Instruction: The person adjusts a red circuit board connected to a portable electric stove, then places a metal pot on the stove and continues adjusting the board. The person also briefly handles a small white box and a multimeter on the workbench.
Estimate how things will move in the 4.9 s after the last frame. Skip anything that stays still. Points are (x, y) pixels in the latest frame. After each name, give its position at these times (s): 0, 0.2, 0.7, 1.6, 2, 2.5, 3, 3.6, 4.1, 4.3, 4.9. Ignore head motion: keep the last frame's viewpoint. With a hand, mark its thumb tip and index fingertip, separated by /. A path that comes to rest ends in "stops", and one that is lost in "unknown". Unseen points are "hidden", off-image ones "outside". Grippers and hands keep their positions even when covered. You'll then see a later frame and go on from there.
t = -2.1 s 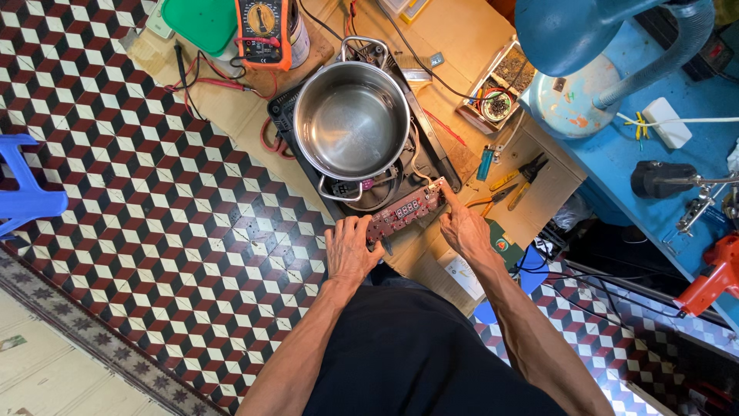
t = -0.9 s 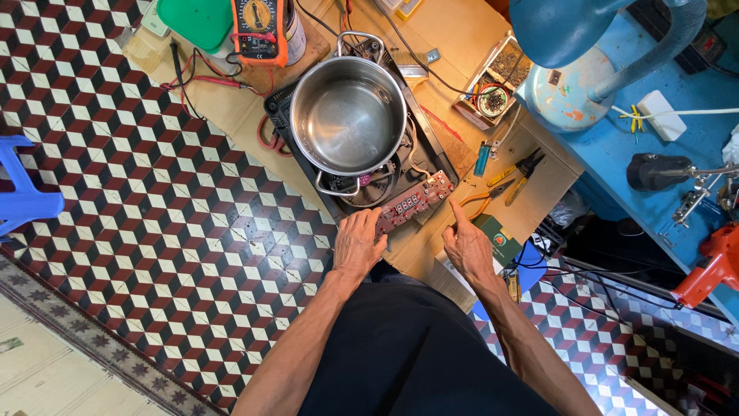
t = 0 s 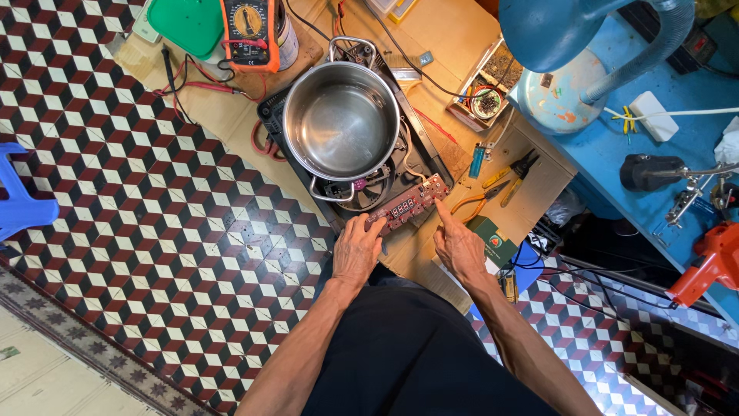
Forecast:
right hand: (443, 232)/(440, 200) (442, 231)/(439, 199) (441, 232)/(439, 197) (452, 229)/(460, 195) (454, 230)/(465, 196) (457, 232)/(468, 198) (457, 239)/(469, 207) (465, 252)/(485, 223) (446, 267)/(478, 228) stops

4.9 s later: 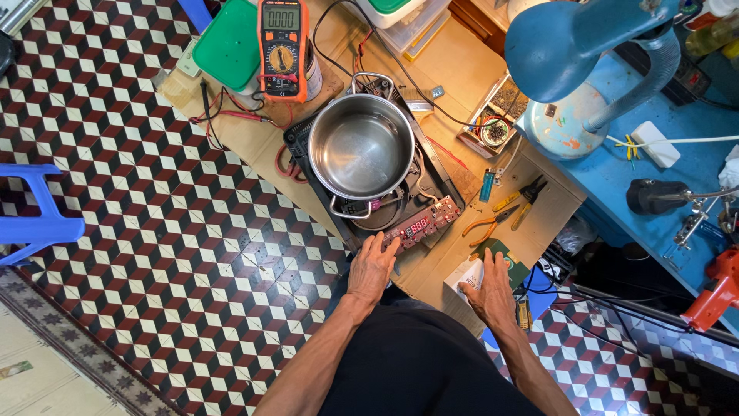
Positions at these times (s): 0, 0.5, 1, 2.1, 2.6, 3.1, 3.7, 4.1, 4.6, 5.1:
right hand: (459, 287)/(489, 249) (458, 285)/(489, 250) (461, 282)/(490, 247) (476, 280)/(491, 245) stops

